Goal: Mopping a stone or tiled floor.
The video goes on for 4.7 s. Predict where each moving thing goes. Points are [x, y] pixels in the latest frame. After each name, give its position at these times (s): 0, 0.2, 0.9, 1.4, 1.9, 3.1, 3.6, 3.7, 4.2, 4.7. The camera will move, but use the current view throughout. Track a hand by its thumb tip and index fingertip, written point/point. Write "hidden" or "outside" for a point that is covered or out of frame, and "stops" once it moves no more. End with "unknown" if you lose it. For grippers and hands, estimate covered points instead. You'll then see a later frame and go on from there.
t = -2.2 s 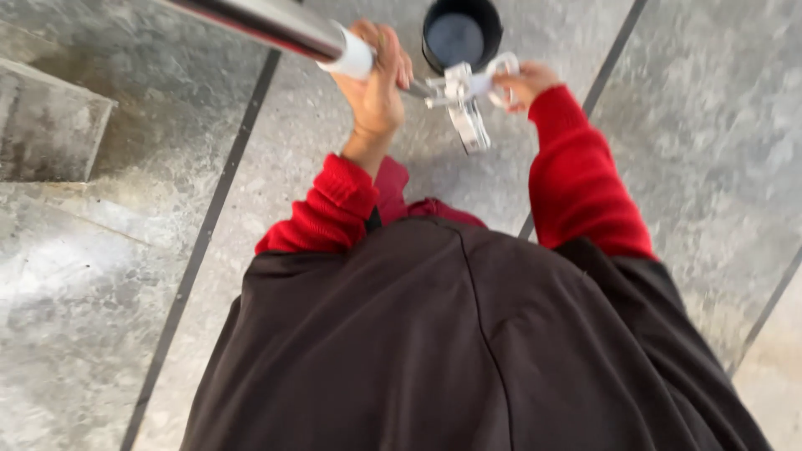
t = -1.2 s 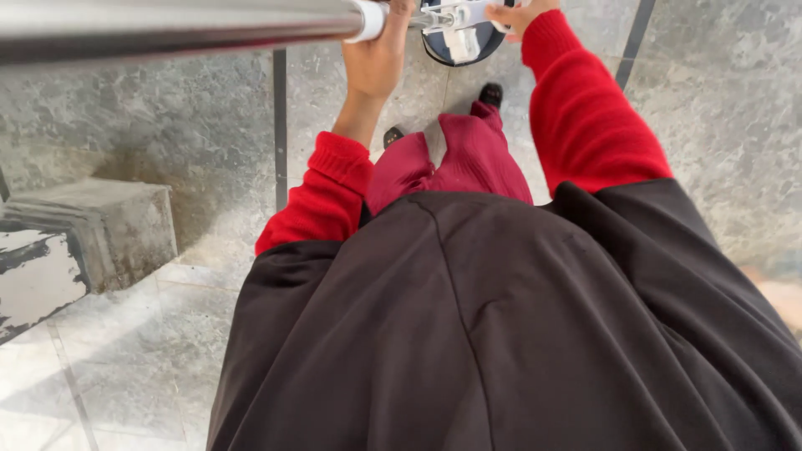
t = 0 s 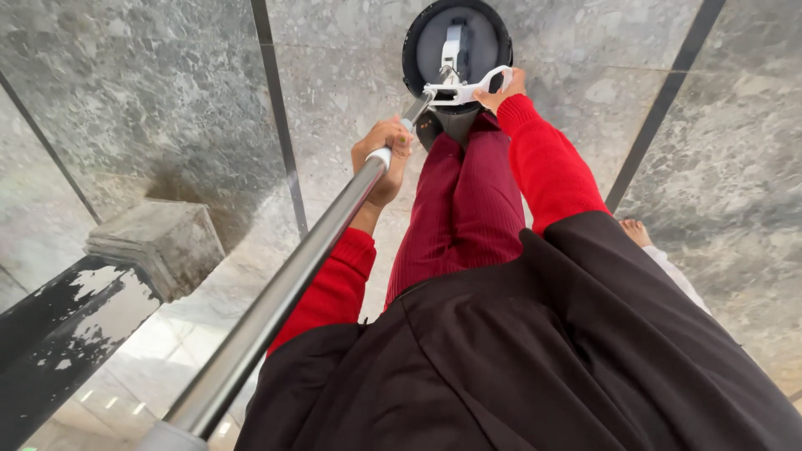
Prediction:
sponge mop with steel pole and white fittings: [380, 159] [379, 152] [377, 133] [370, 137] [365, 145] [380, 161] [387, 171] [378, 172] [382, 169] [371, 165]
left hand: [406, 130]/[405, 145] [406, 116]/[405, 132] [339, 160]/[347, 177] [311, 179]/[328, 193] [294, 205]/[316, 215] [330, 259]/[343, 252] [344, 288]/[350, 275] [339, 296]/[346, 279] [327, 259]/[342, 259] [237, 344]/[280, 316]
right hand: [474, 91]/[506, 71] [473, 85]/[503, 66] [486, 63]/[494, 69] [481, 58]/[488, 60] [468, 90]/[499, 66] [470, 97]/[511, 78] [474, 105]/[516, 86] [471, 102]/[513, 85] [470, 111]/[517, 94] [495, 55]/[507, 63]

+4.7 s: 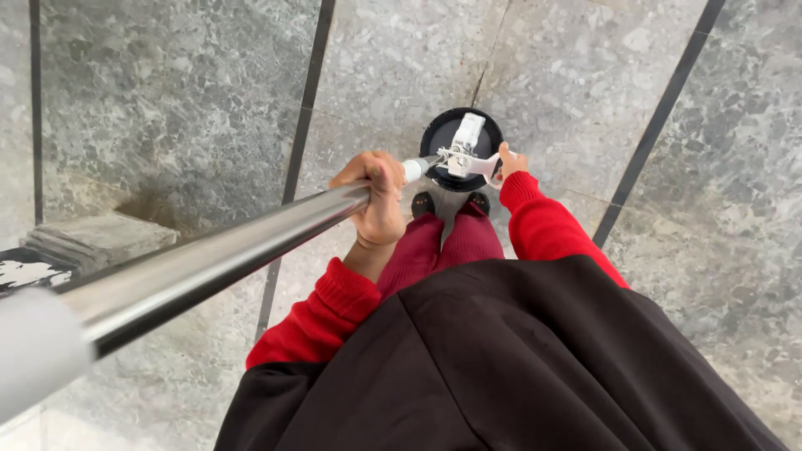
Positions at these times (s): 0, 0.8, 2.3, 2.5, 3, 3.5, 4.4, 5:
sponge mop with steel pole and white fittings: [411, 170] [396, 174] [296, 272] outside outside outside outside outside
left hand: [379, 164]/[383, 186] [397, 175]/[396, 205] [229, 439]/[276, 415] outside/[272, 445] outside outside outside outside
right hand: [498, 140]/[503, 152] [494, 143]/[507, 148] [390, 111]/[379, 126] [331, 172]/[327, 182] outside outside outside outside

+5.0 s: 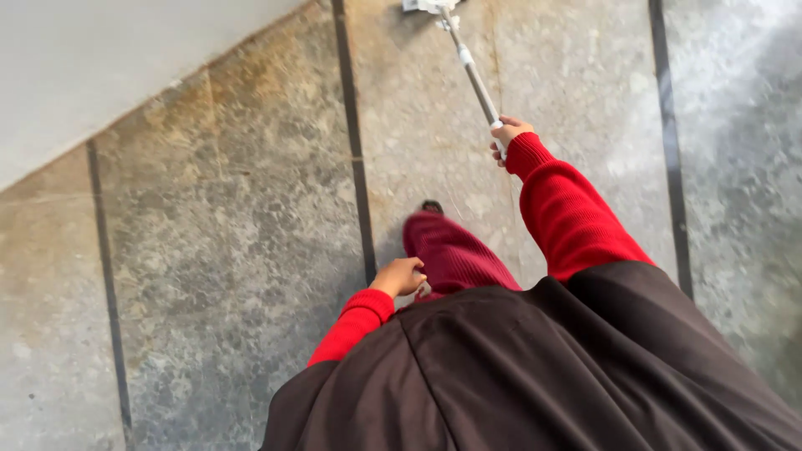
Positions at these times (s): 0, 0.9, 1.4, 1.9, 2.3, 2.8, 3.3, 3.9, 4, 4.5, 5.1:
sponge mop with steel pole and white fittings: [465, 56] [401, 83] [352, 24] [347, 205] [336, 196] outside [291, 74] [277, 217] [282, 196] [347, 17] [329, 93]
left hand: [425, 277]/[422, 264] [366, 162]/[373, 153] [290, 170]/[295, 162] [334, 282]/[347, 269] [301, 263]/[310, 250] [244, 173]/[252, 164] [264, 190]/[277, 171] [238, 295]/[264, 284] [244, 273]/[266, 261] [261, 144]/[275, 100] [280, 179]/[300, 138]
right hand: [496, 132]/[500, 119] [432, 197]/[443, 182] [371, 109]/[387, 99] [358, 331]/[377, 310] [342, 318]/[361, 300] [314, 82]/[331, 72] [295, 171]/[315, 162] [226, 336]/[254, 325] [231, 305]/[256, 298] [318, 95]/[333, 88] [297, 175]/[314, 170]

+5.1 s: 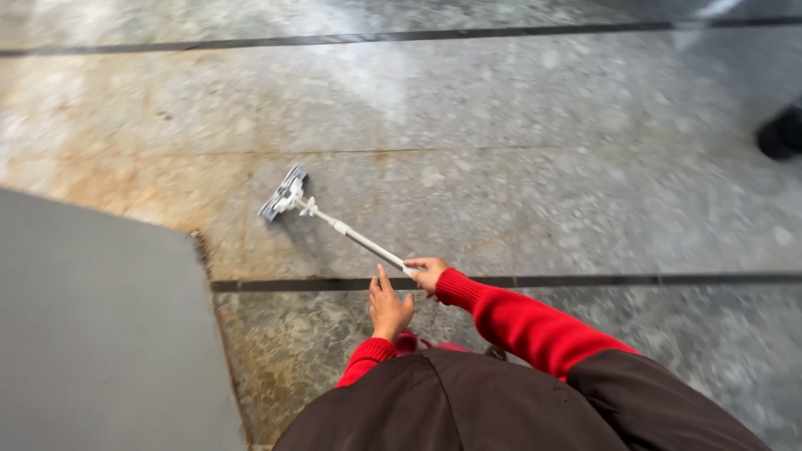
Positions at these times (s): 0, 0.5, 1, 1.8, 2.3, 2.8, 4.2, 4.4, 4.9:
sponge mop with steel pole and white fittings: [342, 228] [450, 275] [359, 231] [420, 245] [422, 210] [377, 154] [484, 157] [471, 162] [319, 105]
left hand: [412, 295]/[377, 265] [503, 296]/[492, 298] [410, 262]/[402, 256] [494, 298]/[490, 262] [505, 273]/[495, 244] [444, 195]/[443, 175] [533, 191]/[518, 178] [524, 202]/[508, 193] [443, 206]/[430, 204]
right hand: [412, 271]/[408, 260] [533, 350]/[522, 334] [397, 296]/[402, 294] [519, 305]/[507, 296] [501, 257]/[492, 254] [469, 191]/[463, 193] [618, 161]/[606, 154] [595, 178]/[583, 169] [392, 115]/[389, 112]

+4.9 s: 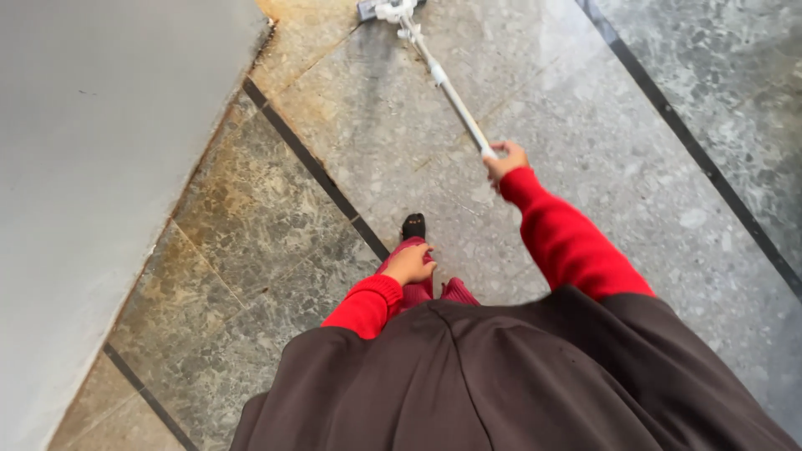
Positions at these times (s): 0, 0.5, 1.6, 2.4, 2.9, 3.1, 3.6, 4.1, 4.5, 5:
sponge mop with steel pole and white fittings: [439, 75] [427, 33] [555, 249] [560, 107] [619, 302] [616, 325] [634, 182] [662, 169] [670, 143] outside
left hand: [434, 266]/[431, 248] [397, 239]/[391, 225] [494, 326]/[492, 310] [486, 252]/[478, 239] [576, 351]/[574, 334] [585, 375]/[585, 357] [573, 317]/[567, 304] [641, 247]/[632, 232] [630, 211]/[618, 200] [617, 181]/[599, 173]
right hand: [483, 157]/[488, 149] [481, 102]/[485, 96] [587, 374]/[592, 357] [593, 209]/[601, 193] outside/[677, 429] outside [651, 283]/[651, 270] [729, 299]/[722, 283] [748, 270]/[745, 252] [702, 15]/[700, 6]

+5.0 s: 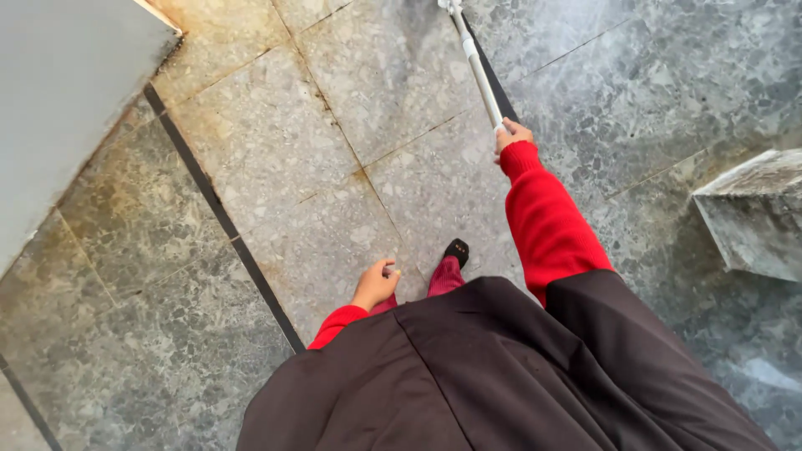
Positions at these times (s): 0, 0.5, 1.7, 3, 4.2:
sponge mop with steel pole and white fittings: [470, 48] [480, 188] [539, 101] [632, 151] [601, 280]
left hand: [397, 272]/[392, 260] [406, 291]/[403, 276] [448, 295]/[445, 279] [489, 336]/[483, 319] [475, 354]/[476, 336]
right hand: [497, 130]/[503, 119] [513, 304]/[519, 286] [555, 192]/[560, 183] [622, 229]/[626, 224] [586, 398]/[585, 387]

